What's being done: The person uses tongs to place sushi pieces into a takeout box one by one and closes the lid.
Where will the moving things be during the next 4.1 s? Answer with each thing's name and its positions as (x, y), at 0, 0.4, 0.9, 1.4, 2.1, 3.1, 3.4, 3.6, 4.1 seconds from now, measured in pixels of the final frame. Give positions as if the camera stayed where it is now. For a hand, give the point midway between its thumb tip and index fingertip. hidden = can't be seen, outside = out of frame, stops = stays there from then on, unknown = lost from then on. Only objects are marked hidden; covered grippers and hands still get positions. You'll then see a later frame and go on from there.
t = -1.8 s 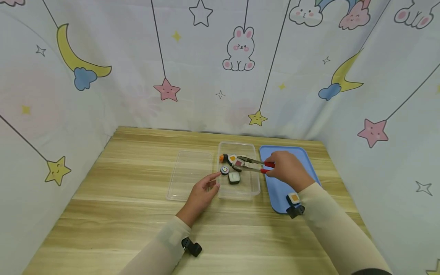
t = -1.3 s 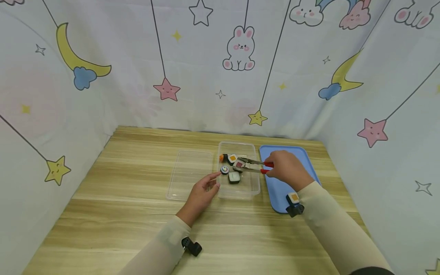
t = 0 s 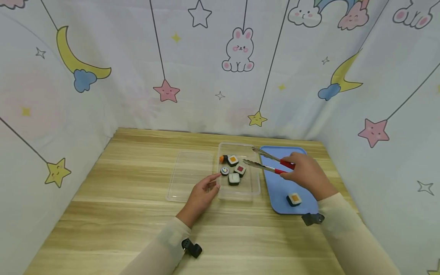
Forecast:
metal tongs with red handles: (279, 166) (309, 182) (328, 209) (328, 210) (327, 213) (323, 201) (318, 191) (313, 183) (285, 172)
sushi piece with orange center: (294, 199) (294, 199) (294, 199) (293, 199) (292, 197) (288, 185) (283, 175) (278, 169) (252, 164)
right hand: (276, 170) (305, 185) (323, 211) (324, 213) (323, 215) (320, 204) (316, 193) (310, 185) (283, 175)

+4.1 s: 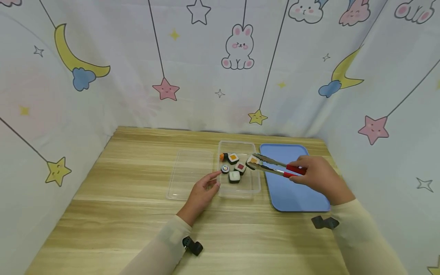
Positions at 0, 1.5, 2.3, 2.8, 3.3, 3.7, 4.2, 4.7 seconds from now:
metal tongs with red handles: (286, 170) (253, 179) (285, 165) (333, 180) (336, 187) stops
sushi piece with orange center: (252, 162) (225, 184) (228, 186) stops
left hand: (217, 177) (217, 177) (217, 178) (217, 178) (218, 178) (216, 175) (183, 164) (181, 166)
right hand: (284, 173) (253, 180) (283, 168) (328, 183) (330, 190) (332, 186) (257, 162) (197, 168)

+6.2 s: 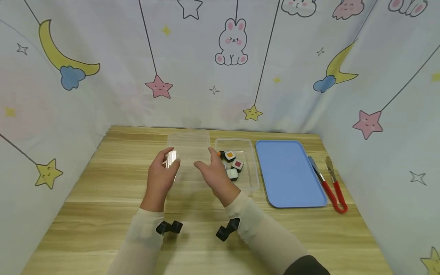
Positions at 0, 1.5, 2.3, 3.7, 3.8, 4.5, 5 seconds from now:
clear plastic lid: (189, 155) (225, 134) (231, 136) (234, 153) (235, 154) (235, 161) (235, 164)
left hand: (174, 153) (202, 134) (207, 138) (209, 157) (209, 158) (213, 168) (215, 172)
right hand: (199, 153) (241, 135) (253, 134) (252, 156) (252, 157) (251, 165) (251, 169)

